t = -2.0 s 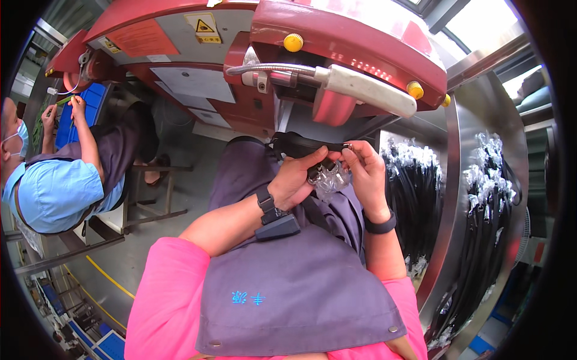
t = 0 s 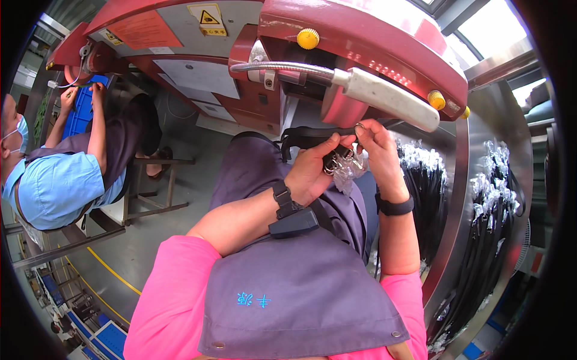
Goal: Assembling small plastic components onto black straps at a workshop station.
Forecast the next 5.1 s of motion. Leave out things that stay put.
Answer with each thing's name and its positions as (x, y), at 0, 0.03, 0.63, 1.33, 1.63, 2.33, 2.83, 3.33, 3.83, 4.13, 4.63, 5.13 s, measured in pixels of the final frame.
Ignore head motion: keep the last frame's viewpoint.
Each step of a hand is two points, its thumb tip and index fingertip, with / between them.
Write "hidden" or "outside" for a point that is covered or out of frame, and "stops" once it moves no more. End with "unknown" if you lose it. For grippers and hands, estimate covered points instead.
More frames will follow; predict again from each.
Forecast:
black strap with plastic-wrapped clasp: hidden hidden hidden hidden hidden hidden hidden hidden (346, 149) (344, 137) (340, 133) (341, 132)
left hand: (335, 134)/(347, 135) (335, 133)/(347, 135) (334, 152)/(337, 148) (334, 139)/(345, 142) (332, 136)/(345, 139) (329, 135)/(343, 137) (343, 142)/(354, 143) (335, 148)/(342, 147) (333, 147)/(336, 144) (332, 138)/(343, 142) (329, 136)/(342, 138) (331, 134)/(343, 136)
right hand: (357, 129)/(354, 128) (358, 129)/(355, 127) (359, 174)/(359, 153) (361, 137)/(360, 135) (359, 131)/(357, 129) (355, 128)/(354, 126) (380, 131)/(376, 131) (373, 153)/(369, 161) (356, 157)/(357, 151) (357, 139)/(355, 137) (355, 130)/(353, 132) (356, 128)/(353, 128)

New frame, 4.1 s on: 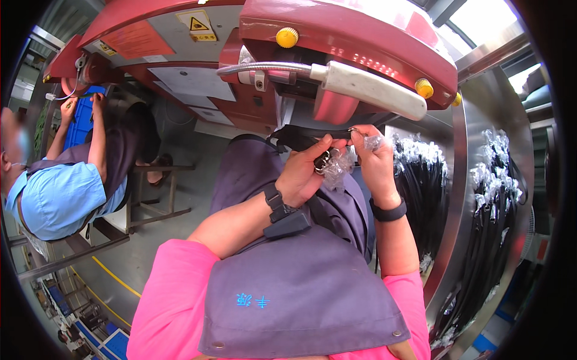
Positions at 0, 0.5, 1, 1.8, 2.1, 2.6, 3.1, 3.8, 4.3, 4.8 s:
black strap with plastic-wrapped clasp: (339, 134) (334, 130) (335, 129) (341, 161) (342, 159) (340, 139) (335, 131) (333, 130) (355, 143) (353, 153)
left hand: (326, 135)/(338, 139) (324, 133)/(337, 135) (325, 131)/(338, 133) (329, 153)/(337, 151) (330, 159)/(336, 154) (329, 142)/(338, 139) (325, 135)/(335, 136) (324, 134)/(336, 135) (339, 146)/(348, 142) (338, 156)/(345, 150)
right hand: (352, 135)/(350, 133) (350, 127)/(348, 128) (350, 124)/(348, 124) (360, 172)/(350, 159) (356, 174)/(353, 161) (355, 143)/(356, 141) (350, 129)/(350, 129) (350, 125)/(350, 126) (369, 142)/(369, 141) (368, 157)/(369, 152)

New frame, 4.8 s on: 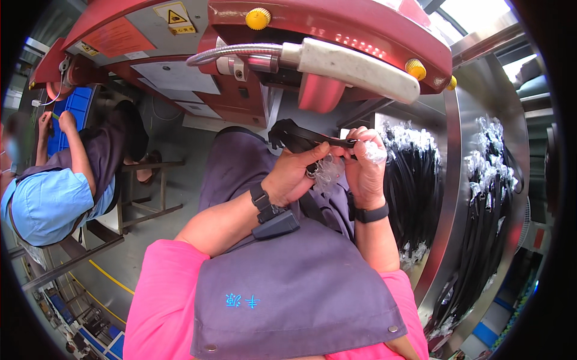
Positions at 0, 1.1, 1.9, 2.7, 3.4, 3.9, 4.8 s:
bundle of black straps with plastic-wrapped metal clasps: (308, 151) (307, 155) (299, 144) (302, 144) (312, 154) (320, 169) (295, 148)
black strap with plastic-wrapped clasp: (341, 142) (333, 138) (319, 119) (318, 118) (332, 137) (348, 153) (323, 140)
left hand: (325, 145)/(332, 139) (318, 140)/(328, 135) (305, 122)/(321, 124) (304, 121)/(320, 123) (322, 140)/(327, 147) (334, 158)/(340, 168) (309, 140)/(313, 135)
right hand: (357, 145)/(358, 141) (348, 141)/(350, 137) (337, 115)/(337, 112) (338, 113)/(337, 111) (341, 133)/(347, 126) (373, 114)/(360, 137) (335, 144)/(335, 139)

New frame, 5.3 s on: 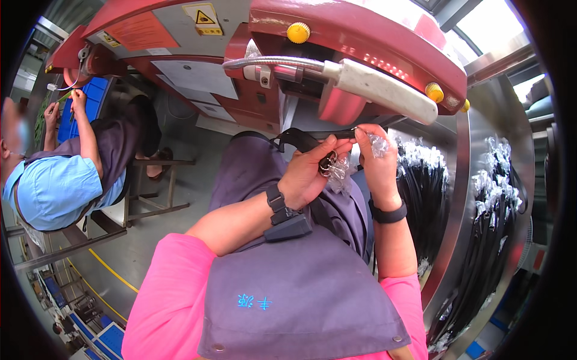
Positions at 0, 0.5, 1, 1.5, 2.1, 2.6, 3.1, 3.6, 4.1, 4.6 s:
bundle of black straps with plastic-wrapped metal clasps: (317, 153) (319, 152) (320, 150) (327, 155) (320, 163) (315, 158) (317, 155) (317, 154) (325, 153) (324, 165)
black strap with plastic-wrapped clasp: (341, 134) (340, 130) (340, 129) (358, 147) (343, 163) (342, 143) (339, 132) (338, 129) (350, 133) (357, 158)
right hand: (356, 132)/(355, 131) (357, 126)/(354, 125) (356, 123)/(355, 121) (371, 148)/(370, 145) (354, 177)/(355, 165) (357, 150)/(361, 146) (356, 129)/(355, 128) (355, 125)/(354, 123) (369, 131)/(367, 129) (374, 162)/(374, 158)

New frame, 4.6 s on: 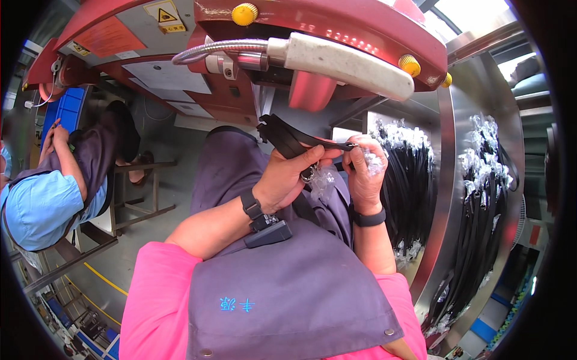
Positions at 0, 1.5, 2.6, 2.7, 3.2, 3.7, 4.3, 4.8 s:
bundle of black straps with plastic-wrapped metal clasps: (299, 155) (300, 149) (294, 156) (292, 155) (286, 157) (291, 151) (296, 147) (295, 145)
black strap with plastic-wrapped clasp: (334, 145) (331, 130) hidden hidden (308, 147) (314, 129) (313, 118) (312, 117)
left hand: (320, 147)/(327, 138) (313, 133)/(322, 130) (302, 138)/(319, 140) (303, 137)/(320, 139) (299, 142)/(305, 138) (305, 133)/(316, 130) (306, 123)/(316, 122) (304, 122)/(313, 122)
right hand: (352, 147)/(352, 144) (353, 130)/(351, 127) (308, 173)/(309, 169) (306, 165)/(309, 160) (324, 153)/(327, 149) (329, 132)/(334, 128) (331, 112)/(331, 111) (329, 109)/(329, 110)

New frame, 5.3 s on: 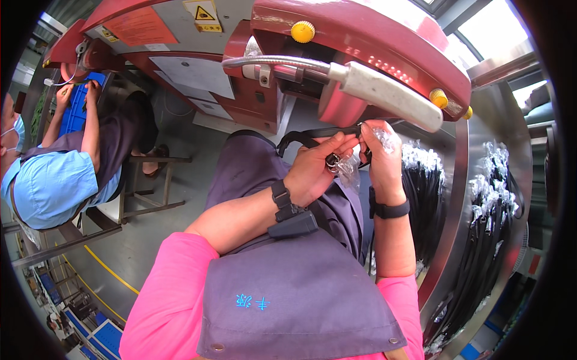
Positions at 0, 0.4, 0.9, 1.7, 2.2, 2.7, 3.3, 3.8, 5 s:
bundle of black straps with plastic-wrapped metal clasps: (325, 156) (322, 168) (322, 172) (314, 158) (322, 158) (316, 166) (315, 161) (316, 159) (324, 163)
black strap with plastic-wrapped clasp: (344, 130) (353, 154) (352, 156) (337, 131) (347, 132) (340, 156) (339, 139) (337, 132) (352, 142)
left hand: (338, 134)/(345, 134) (338, 156)/(346, 150) (337, 156)/(345, 154) (325, 135)/(332, 135) (333, 135)/(343, 137) (331, 152)/(337, 151) (327, 141)/(333, 140) (326, 136)/(333, 137) (339, 147)/(346, 144)
right hand: (363, 127)/(362, 125) (366, 157)/(369, 154) (366, 161)/(369, 156) (355, 131)/(355, 128) (365, 135)/(365, 133) (354, 170)/(359, 157) (356, 142)/(358, 141) (354, 131)/(354, 130) (372, 146)/(373, 142)

